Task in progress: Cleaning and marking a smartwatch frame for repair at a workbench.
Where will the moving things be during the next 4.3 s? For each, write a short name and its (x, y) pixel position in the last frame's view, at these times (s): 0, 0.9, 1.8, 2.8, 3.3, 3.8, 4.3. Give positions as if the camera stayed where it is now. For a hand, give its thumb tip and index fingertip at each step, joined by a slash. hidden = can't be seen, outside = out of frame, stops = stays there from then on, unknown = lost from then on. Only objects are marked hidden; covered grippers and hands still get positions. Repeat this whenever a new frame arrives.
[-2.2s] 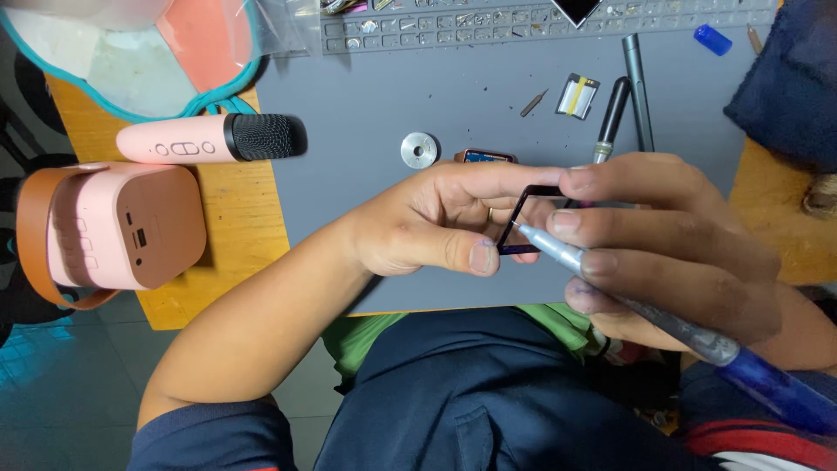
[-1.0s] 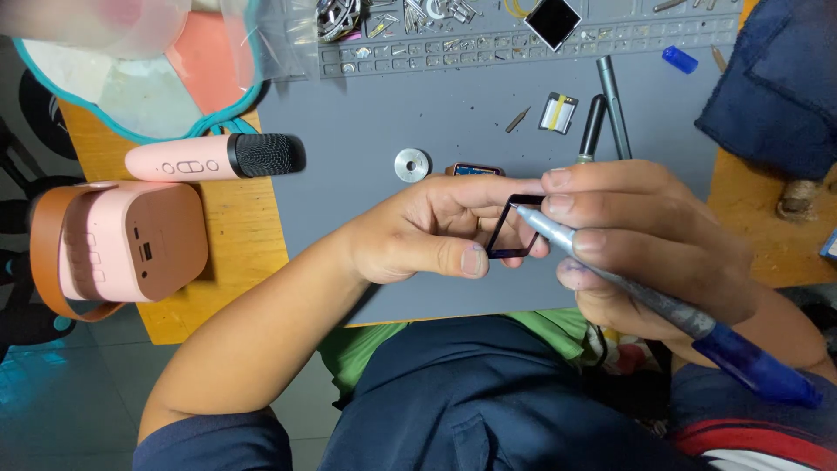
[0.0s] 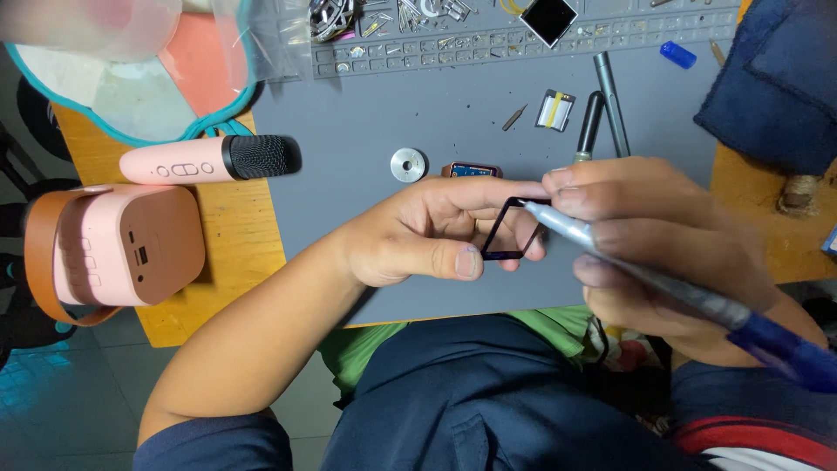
black-rimmed smartwatch glass frame: (517, 229) (472, 231) (466, 191) (471, 177) (483, 214) (491, 215) (501, 219)
silver double-ended marker pen: (667, 281) (654, 280) (710, 153) (506, 69) (566, 110) (564, 124) (559, 112)
small blue marker cap: (677, 54) (677, 54) (677, 54) (678, 50) (658, 53) (632, 57) (612, 35)
large translucent blue marker cap with clip: (789, 353) (773, 324) (704, 280) (464, 168) (483, 201) (487, 202) (497, 208)
left hand: (473, 272)/(544, 198) (421, 224)/(505, 235) (418, 221)/(511, 171) (449, 232)/(508, 183) (449, 235)/(513, 200) (461, 238)/(513, 209) (472, 239)/(522, 213)
right hand: (582, 277)/(595, 241) (563, 285)/(573, 247) (659, 165)/(700, 130) (667, 76)/(666, 37) unknown

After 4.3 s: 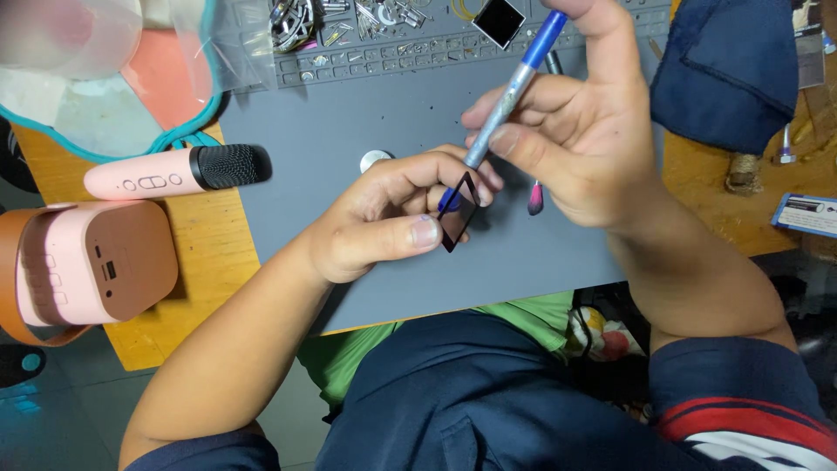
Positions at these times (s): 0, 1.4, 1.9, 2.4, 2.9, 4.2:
black-rimmed smartwatch glass frame: (458, 212) (462, 264) (450, 217) (446, 135) (458, 150) (454, 149)
silver double-ended marker pen: (502, 110) (543, 153) (682, 40) (689, 57) (658, 165) (612, 211)
small blue marker cap: (544, 39) (620, 97) (812, 23) (796, 111) (793, 193) (734, 256)
large translucent blue marker cap with clip: (450, 200) (438, 235) (436, 142) (426, 84) (412, 84) (412, 84)
left hand: (430, 232)/(478, 206) (443, 304)/(480, 261) (446, 241)/(464, 191) (461, 178)/(433, 97) (467, 198)/(438, 107) (466, 208)/(435, 105)
right hand: (505, 134)/(557, 3) (503, 190)/(507, 168) (644, 38)/(650, 20) (653, 59)/(648, 10) (585, 179)/(607, 130) (538, 203)/(560, 172)

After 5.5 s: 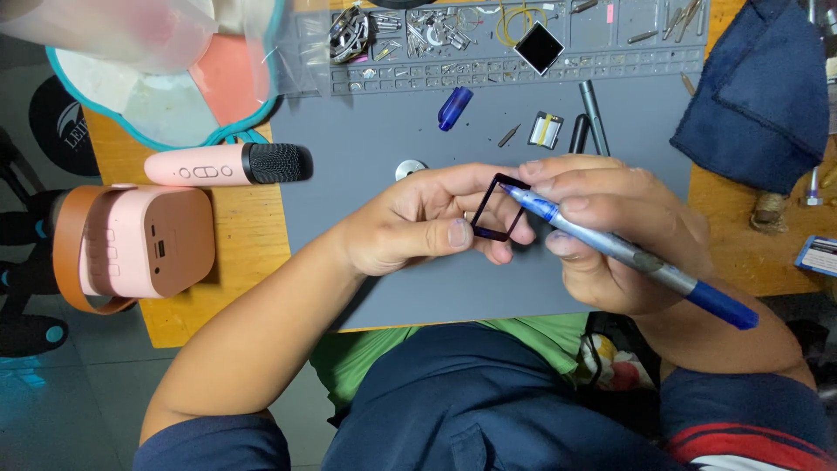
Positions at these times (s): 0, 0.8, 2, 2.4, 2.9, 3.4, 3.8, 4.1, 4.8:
silver double-ended marker pen: (621, 251) (616, 248) (616, 256) (598, 263) (597, 265) (588, 267) (591, 281) stops
small blue marker cap: (722, 306) (710, 306) (714, 311) (692, 320) (697, 323) (679, 329) (686, 336) (686, 337) (695, 338)
right hand: (545, 229)/(575, 205) (544, 227)/(566, 208) (544, 235)/(563, 217) (529, 234)/(547, 223) (532, 244)/(553, 223) (522, 246)/(544, 225) (522, 258)/(543, 233) (522, 258)/(543, 233) (525, 272)/(535, 248)

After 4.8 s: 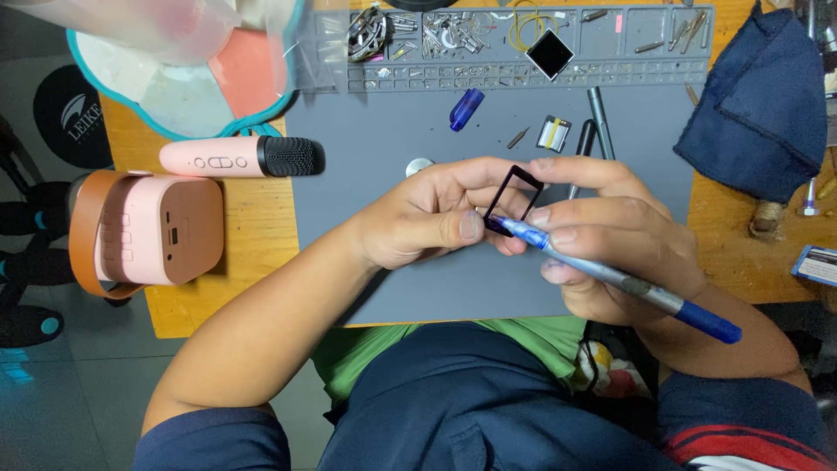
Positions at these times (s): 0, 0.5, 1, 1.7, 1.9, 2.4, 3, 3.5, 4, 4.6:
black-rimmed smartwatch glass frame: (514, 200) (513, 197) (512, 199) (512, 200) (510, 200) (506, 209) (511, 213) (512, 195) (510, 187) (516, 183)
silver double-ended marker pen: (609, 275) (605, 270) (604, 273) (609, 274) (609, 274) (584, 208) (570, 217) (683, 258) (646, 225) (615, 237)
small blue marker cap: (709, 322) (703, 317) (701, 319) (710, 318) (712, 314) (604, 292) (594, 294) (777, 338) (748, 275) (704, 296)
left hand: (478, 229)/(531, 186) (476, 226)/(531, 182) (476, 228)/(530, 182) (476, 216)/(532, 192) (474, 209)/(532, 200) (470, 195)/(525, 214) (479, 229)/(537, 187) (476, 198)/(541, 169) (475, 194)/(525, 153) (476, 188)/(530, 151)
right hand: (544, 262)/(555, 238) (535, 257)/(555, 231) (533, 264)/(549, 234) (542, 258)/(563, 235) (547, 257)/(577, 233) (502, 255)/(570, 192) (495, 245)/(551, 193) (629, 240)/(652, 203) (583, 216)/(610, 182) (550, 215)/(575, 193)

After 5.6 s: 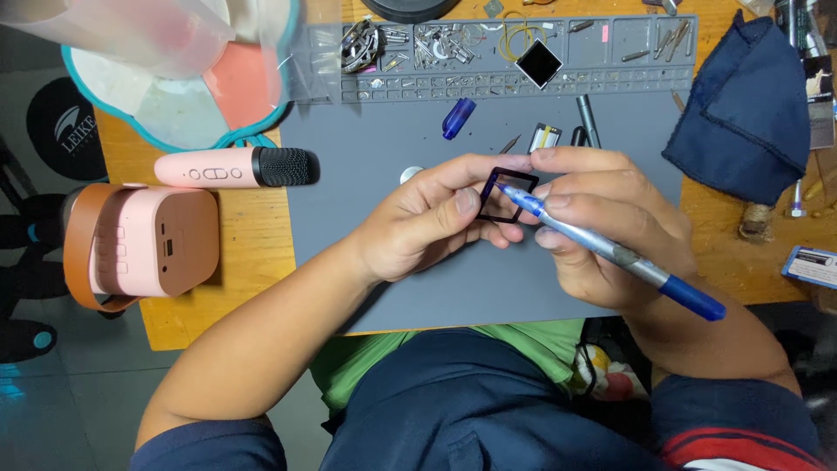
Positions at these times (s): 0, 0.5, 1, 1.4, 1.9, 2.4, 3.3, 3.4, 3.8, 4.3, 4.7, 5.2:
silver double-ended marker pen: (604, 245) (601, 245) (605, 242) (600, 253) (594, 256) (609, 243) (602, 243) (603, 242) (608, 247) (590, 259) (601, 249) (599, 248)
small blue marker cap: (693, 298) (686, 298) (690, 296) (690, 305) (687, 303) (703, 295) (694, 295) (697, 293) (702, 302) (670, 314) (692, 304) (689, 306)
left hand: (470, 199)/(522, 165) (468, 201)/(521, 166) (472, 202)/(522, 168) (472, 203)/(520, 170) (470, 199)/(517, 166) (459, 182)/(511, 142) (465, 197)/(509, 152) (462, 205)/(511, 153) (471, 218)/(516, 153) (473, 217)/(516, 150) (469, 218)/(518, 153) (471, 215)/(515, 146)
right hand: (533, 220)/(553, 204) (533, 220)/(550, 203) (534, 221)/(552, 203) (529, 229)/(548, 209) (523, 239)/(542, 216) (540, 224)/(564, 203) (531, 230)/(553, 200) (536, 230)/(558, 198) (539, 234)/(564, 205) (526, 231)/(542, 213) (533, 231)/(554, 207) (535, 230)/(555, 208)

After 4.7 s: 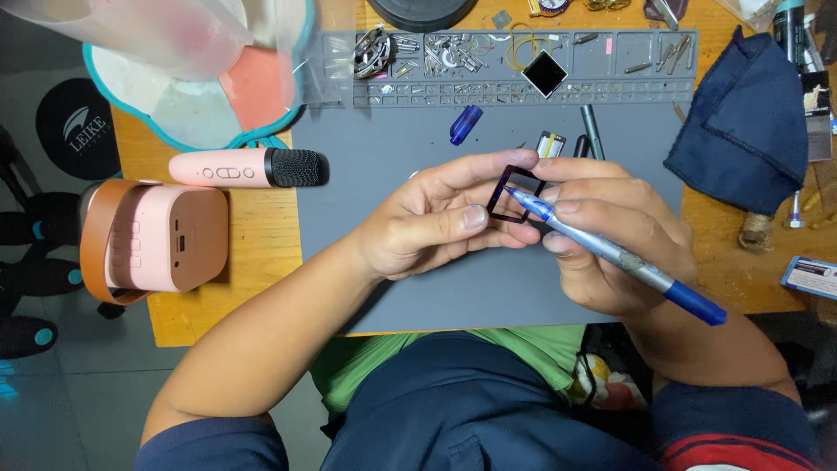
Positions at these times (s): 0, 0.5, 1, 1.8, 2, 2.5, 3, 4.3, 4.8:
silver double-ended marker pen: (608, 249) (606, 248) (600, 252) (611, 254) (603, 259) (613, 257) (611, 258) (599, 264) (608, 264)
right hand: (542, 231)/(562, 207) (543, 230)/(564, 209) (535, 229)/(557, 208) (540, 238)/(561, 214) (537, 243)/(555, 221) (544, 255)/(556, 227) (542, 254)/(556, 224) (530, 255)/(547, 228) (539, 252)/(554, 227)

